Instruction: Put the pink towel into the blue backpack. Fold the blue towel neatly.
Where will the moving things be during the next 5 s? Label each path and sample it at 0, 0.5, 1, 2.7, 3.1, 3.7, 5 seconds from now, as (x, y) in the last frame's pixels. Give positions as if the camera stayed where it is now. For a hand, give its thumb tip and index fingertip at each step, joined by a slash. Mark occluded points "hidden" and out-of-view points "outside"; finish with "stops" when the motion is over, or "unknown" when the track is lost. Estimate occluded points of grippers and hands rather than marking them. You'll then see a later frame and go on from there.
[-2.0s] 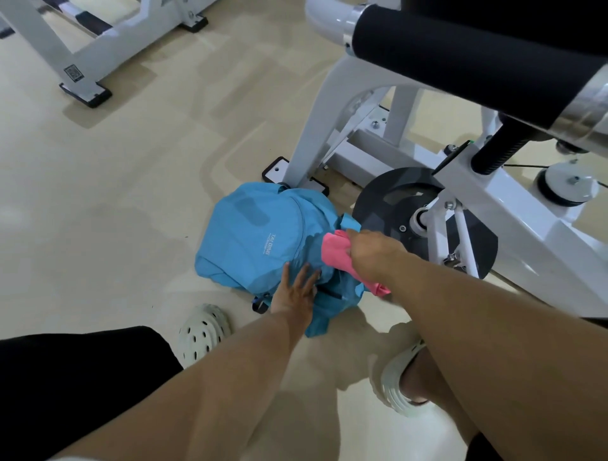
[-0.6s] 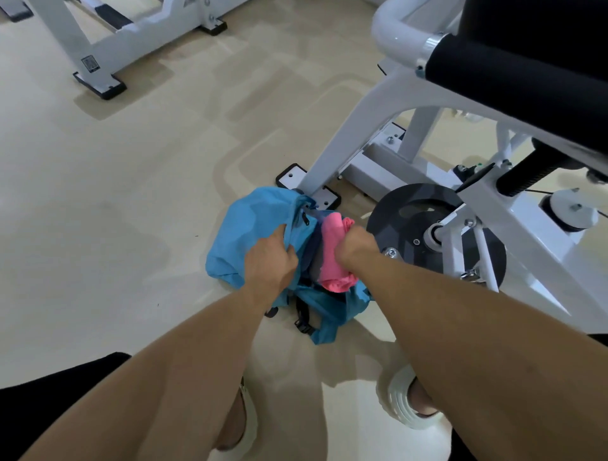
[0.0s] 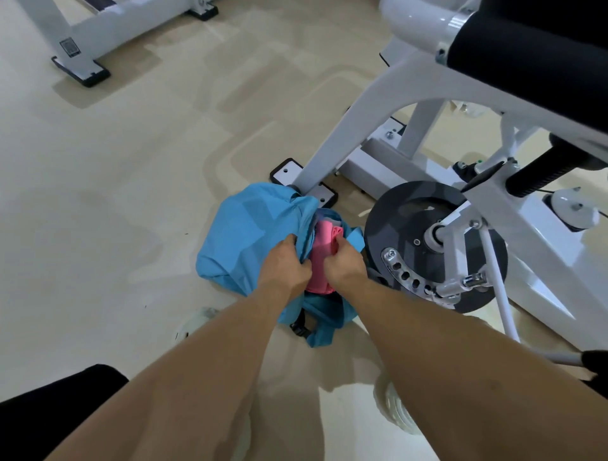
pink towel: (323, 258) (339, 263) stops
blue towel: hidden hidden hidden outside outside outside (455, 34)
blue backpack: (266, 245) (271, 247) (273, 248) (320, 295) (391, 457) stops
left hand: (306, 259)/(299, 253) (313, 261)/(310, 252) (322, 252)/(312, 248) (330, 241)/(316, 228) (373, 176)/(378, 169) outside outside
right hand: (330, 256)/(333, 240) (357, 277)/(366, 273) (363, 251)/(366, 258) (398, 257)/(402, 260) (399, 208)/(386, 170) outside (539, 93)/outside

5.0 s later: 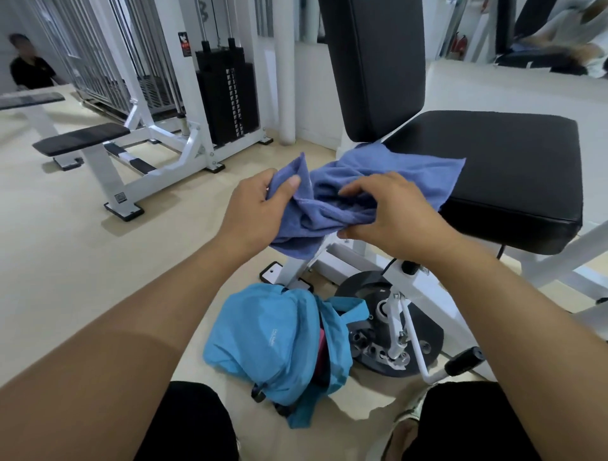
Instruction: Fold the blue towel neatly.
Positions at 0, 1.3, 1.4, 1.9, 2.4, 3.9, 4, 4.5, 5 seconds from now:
blue towel: (347, 195) (280, 284) (276, 289) (249, 296) (279, 296) (286, 297) (287, 292) (279, 303) (280, 306)
left hand: (294, 178)/(281, 204) (253, 228)/(242, 238) (247, 227)/(229, 241) (201, 224)/(181, 240) (266, 245)/(256, 252) (261, 242)/(272, 238) (262, 235)/(274, 237) (259, 236)/(270, 242) (260, 243)/(268, 244)
right hand: (339, 233)/(341, 202) (282, 256)/(290, 253) (296, 262)/(298, 260) (290, 278)/(312, 285) (269, 258)/(254, 258) (277, 259)/(267, 228) (269, 259)/(268, 229) (274, 240)/(283, 240) (270, 249)/(269, 252)

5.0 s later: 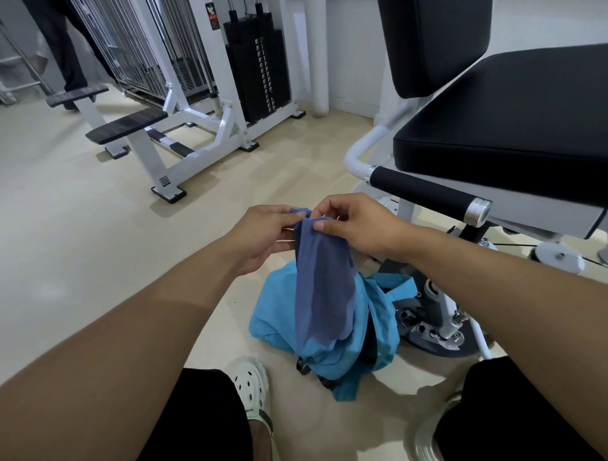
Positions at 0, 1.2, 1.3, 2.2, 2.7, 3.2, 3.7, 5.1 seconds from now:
blue towel: (323, 282) (325, 288) (327, 288) (305, 264) (278, 266) (272, 271) (307, 274) (310, 285)
left hand: (302, 217)/(309, 218) (320, 237)/(324, 236) (317, 245)/(323, 235) (285, 193)/(291, 199) (219, 196)/(225, 203) (204, 204)/(206, 207) (230, 234)/(234, 235) (296, 230)/(307, 231)
right hand: (313, 222)/(312, 226) (314, 231)/(320, 225) (316, 234)/(320, 227) (311, 245)/(319, 242) (319, 256)/(318, 254) (349, 267)/(343, 259) (380, 229)/(381, 238) (302, 236)/(302, 235)

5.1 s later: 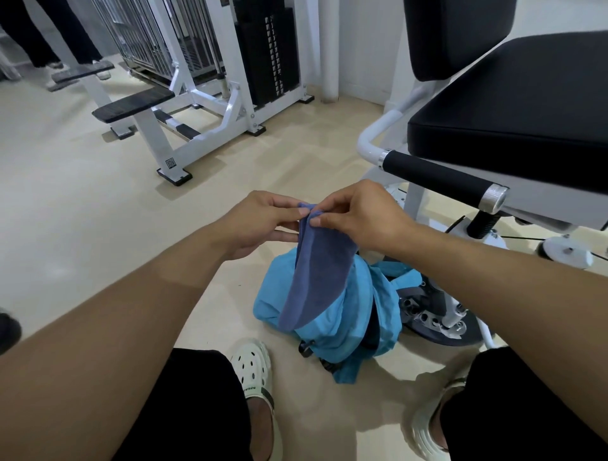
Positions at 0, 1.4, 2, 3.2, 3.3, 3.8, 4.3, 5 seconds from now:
blue towel: (318, 268) (304, 264) (309, 267) (308, 277) (317, 285) (306, 263) (302, 260) (314, 264)
left hand: (306, 212)/(317, 214) (273, 207)/(276, 214) (308, 218)/(309, 219) (293, 229)/(312, 214) (296, 232)/(314, 217) (277, 220)/(282, 209) (231, 222)/(230, 219) (291, 224)/(284, 230)
right hand: (312, 219)/(312, 218) (320, 234)/(332, 234) (320, 250)/(330, 237) (308, 277)/(315, 254) (307, 273)/(319, 257) (338, 284)/(345, 278) (358, 237)/(358, 259) (337, 238)/(342, 255)

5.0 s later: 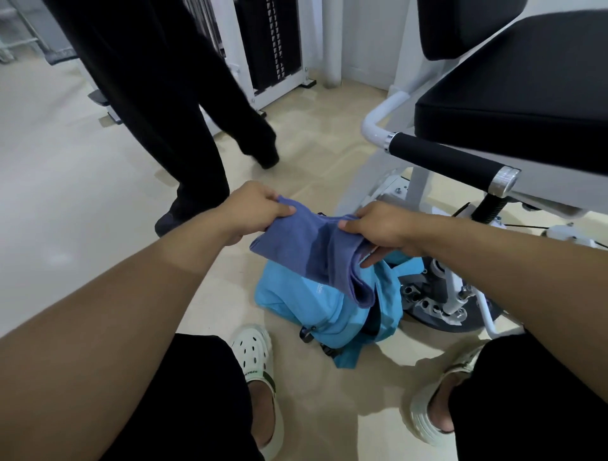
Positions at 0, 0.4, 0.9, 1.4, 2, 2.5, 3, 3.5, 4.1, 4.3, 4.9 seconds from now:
blue towel: (316, 249) (317, 236) (312, 254) (309, 255) (313, 233) (319, 242) (311, 252) (320, 261) (321, 260) (322, 258) (331, 227)
left hand: (294, 209)/(286, 215) (302, 192)/(307, 187) (328, 191)/(314, 215) (329, 192)/(319, 215) (258, 228)/(245, 232) (273, 214)/(263, 213) (300, 219)/(296, 213) (307, 191)/(318, 209) (311, 234)/(314, 227) (316, 218)/(312, 223) (322, 227)/(314, 230)
right hand: (340, 223)/(345, 241) (335, 225)/(331, 220) (323, 210)/(337, 203) (323, 209)/(327, 207) (398, 201)/(378, 201) (388, 189)/(387, 199) (322, 195)/(327, 200) (291, 236)/(305, 208) (335, 249)/(317, 229) (323, 250)/(321, 237) (333, 238)/(336, 231)

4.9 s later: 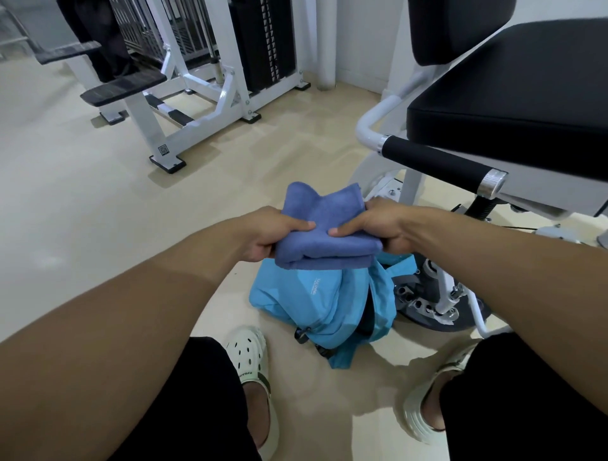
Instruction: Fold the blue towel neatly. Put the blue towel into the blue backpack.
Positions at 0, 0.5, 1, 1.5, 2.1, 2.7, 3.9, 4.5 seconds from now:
blue towel: (326, 228) (332, 249) (355, 248) (345, 262) (376, 274) (377, 276) (346, 265) (355, 269)
blue backpack: (323, 299) (323, 299) (323, 299) (323, 299) (312, 274) (320, 282) (316, 273) (320, 279)
left hand: (316, 228)/(309, 231) (339, 215)/(353, 227) (328, 225)/(321, 221) (330, 229)/(321, 236) (347, 281)/(338, 265) (320, 269)/(315, 260) (330, 267)/(330, 269) (343, 285)/(339, 283)
right hand: (327, 239)/(331, 232) (327, 234)/(322, 235) (360, 247)/(350, 243) (326, 250)/(322, 251) (385, 274)/(388, 251) (386, 282)/(389, 261) (345, 276)/(360, 263) (394, 266)/(390, 271)

